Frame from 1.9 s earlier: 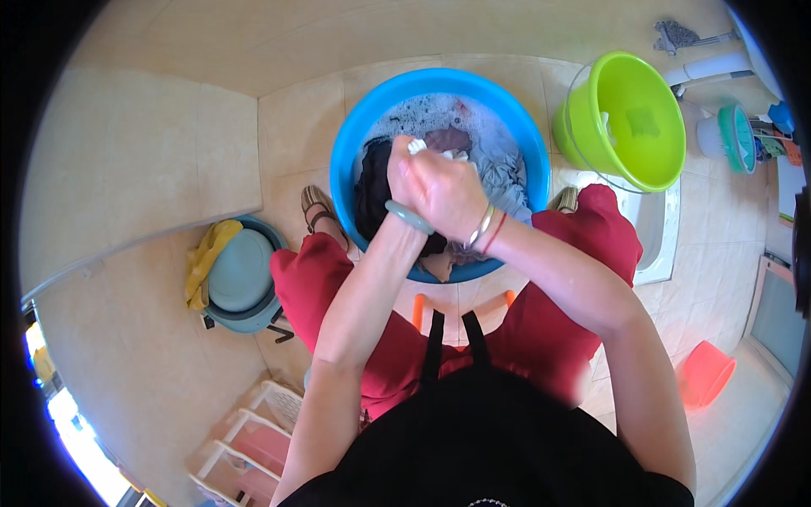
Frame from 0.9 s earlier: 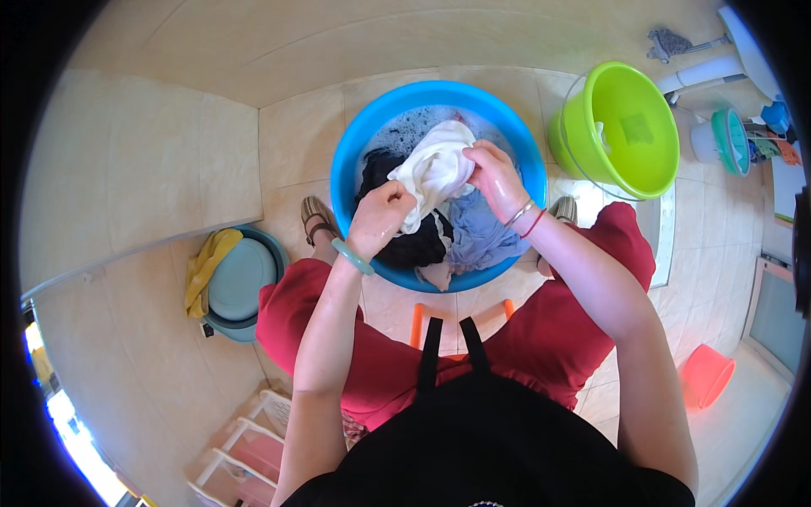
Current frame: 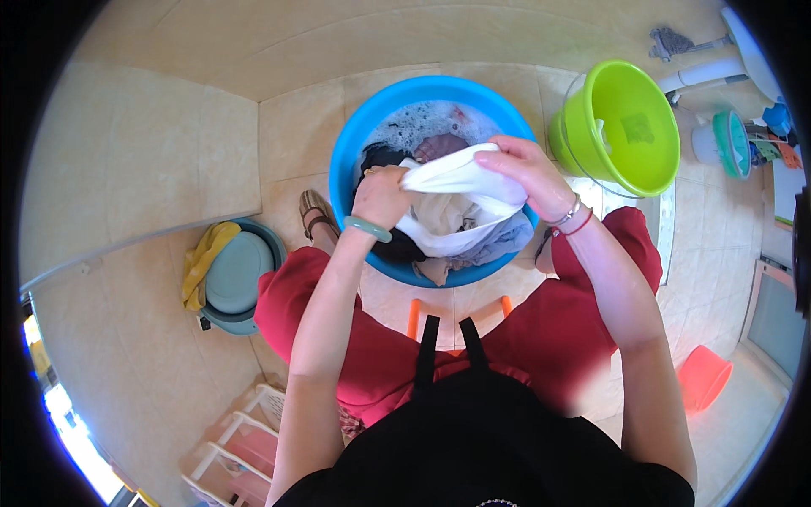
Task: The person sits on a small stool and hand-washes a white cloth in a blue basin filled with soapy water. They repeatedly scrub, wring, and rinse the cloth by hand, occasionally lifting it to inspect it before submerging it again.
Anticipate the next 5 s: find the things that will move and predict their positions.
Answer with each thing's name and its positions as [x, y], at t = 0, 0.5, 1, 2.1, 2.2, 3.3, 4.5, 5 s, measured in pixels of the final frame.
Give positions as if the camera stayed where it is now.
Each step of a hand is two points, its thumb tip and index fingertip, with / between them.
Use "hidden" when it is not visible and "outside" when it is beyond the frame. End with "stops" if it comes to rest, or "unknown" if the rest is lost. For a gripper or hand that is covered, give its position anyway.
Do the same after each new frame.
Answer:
white cloth: [461, 194] [474, 192] [473, 188] [443, 188] [443, 189] [475, 205] [464, 206] [467, 202]
left hand: [417, 195]/[413, 173] [435, 196]/[428, 177] [434, 204]/[421, 179] [397, 125]/[418, 115] [397, 123]/[415, 112] [423, 167]/[437, 170] [442, 170]/[451, 179] [441, 173]/[451, 179]
right hand: [483, 158]/[475, 153] [487, 159]/[477, 153] [488, 161]/[482, 146] [446, 185]/[414, 152] [443, 184]/[411, 150] [432, 162]/[442, 169] [454, 145]/[461, 155] [454, 156]/[459, 157]

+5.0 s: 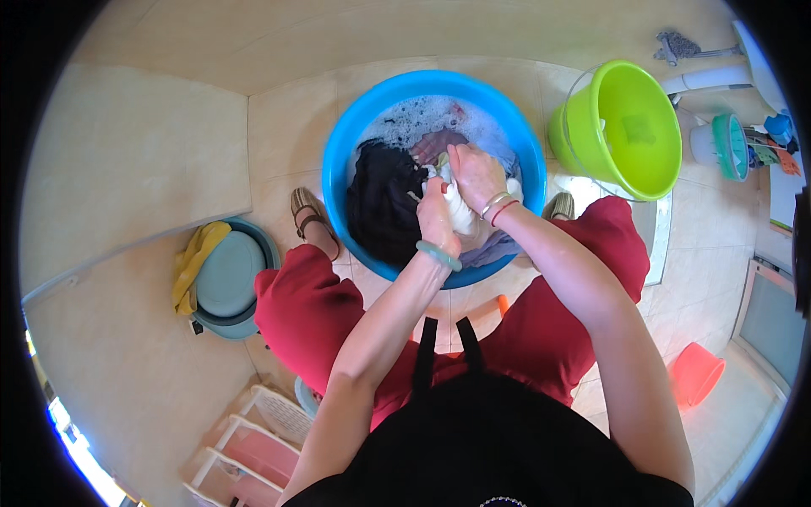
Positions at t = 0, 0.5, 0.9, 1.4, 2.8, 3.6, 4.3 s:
white cloth: [464, 207] [466, 204] [425, 194] [430, 202] [428, 184] [454, 165] [451, 209]
left hand: [436, 176]/[446, 182] [432, 175]/[443, 177] [368, 175]/[386, 170] [411, 209]/[408, 204] [385, 159]/[417, 154] [396, 133]/[443, 132] [420, 163]/[437, 166]
right hand: [450, 158]/[454, 159] [452, 157]/[461, 159] [460, 187]/[467, 161] [458, 171]/[458, 172] [464, 196]/[462, 177] [479, 141]/[466, 136] [430, 148]/[438, 157]

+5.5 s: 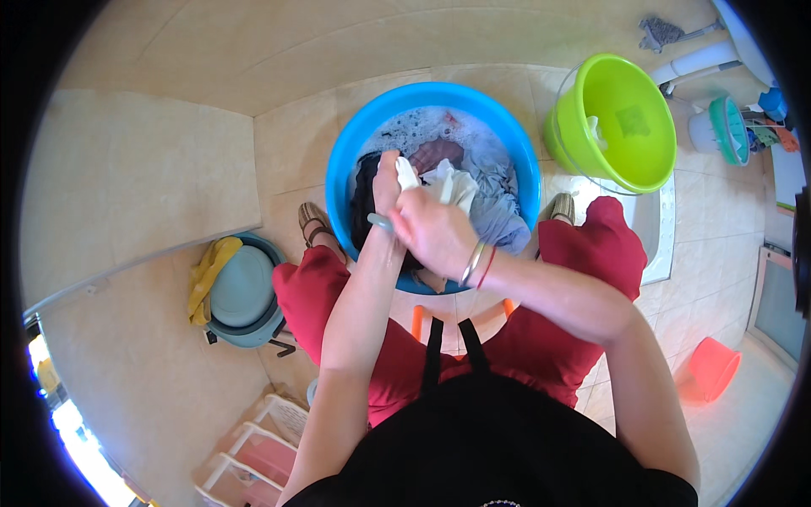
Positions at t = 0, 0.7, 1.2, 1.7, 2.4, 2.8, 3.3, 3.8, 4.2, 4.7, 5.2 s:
white cloth: [442, 186] [449, 192] [450, 186] [445, 188] [461, 202] [426, 191] [423, 177] [460, 187] [436, 191] [442, 196] [450, 211]
left hand: [403, 152]/[411, 171] [405, 156]/[418, 175] [404, 165]/[410, 182] [398, 166]/[405, 180] [426, 171]/[442, 169] [370, 164]/[389, 155] [399, 150]/[409, 140] [432, 199]/[413, 160] [411, 189]/[411, 167] [394, 180]/[400, 183] [411, 160]/[429, 157]
right hand: [403, 197]/[416, 194] [401, 235]/[414, 232] [401, 213]/[408, 206] [397, 216]/[406, 211] [438, 156]/[446, 160] [455, 155]/[447, 155] [455, 179]/[459, 163] [464, 140]/[442, 150] [476, 182]/[482, 167] [473, 171]/[489, 162] [413, 162]/[421, 169]

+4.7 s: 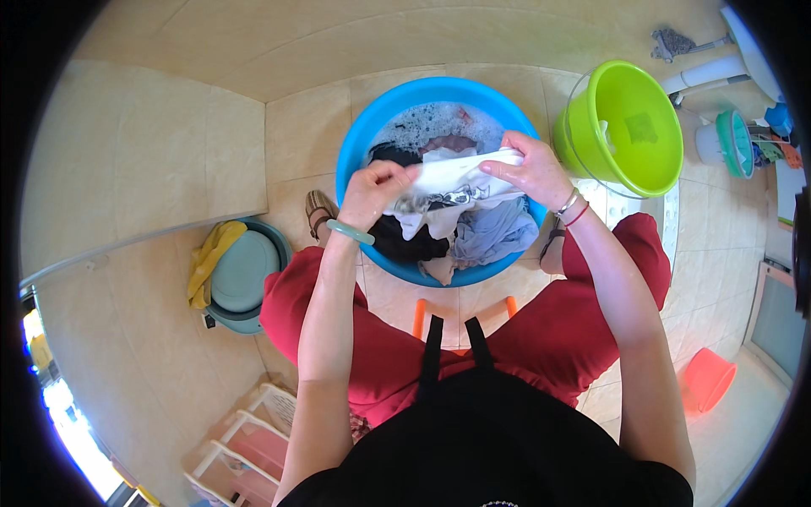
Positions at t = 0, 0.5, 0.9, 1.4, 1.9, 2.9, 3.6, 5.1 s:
white cloth: [454, 188] [462, 202] [463, 171] [457, 178] [460, 175] [428, 177] [468, 162] [471, 170]
left hand: [407, 170]/[412, 174] [425, 150]/[443, 148] [415, 160]/[434, 157] [417, 166]/[430, 165] [409, 162]/[422, 156] [412, 153]/[414, 146] [440, 189]/[430, 167] [423, 168]/[441, 167]
right hand: [485, 164]/[500, 157] [428, 152]/[434, 160] [414, 173]/[428, 178] [410, 188]/[417, 183] [402, 198]/[416, 196] [476, 141]/[466, 148] [500, 133]/[486, 121] [425, 165]/[434, 173]

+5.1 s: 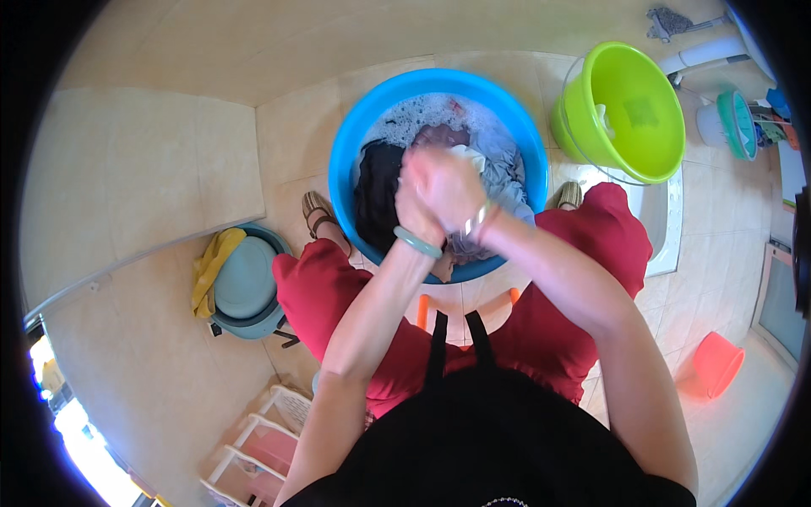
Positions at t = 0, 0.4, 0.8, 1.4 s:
white cloth: [465, 165] [453, 169] [445, 196] [453, 167]
left hand: [416, 165]/[434, 162] [408, 168]/[418, 153] [423, 160]/[439, 156] [437, 160]/[430, 148]
right hand: [416, 163]/[426, 170] [389, 204]/[405, 203] [428, 145]/[439, 152] [455, 104]/[450, 119]

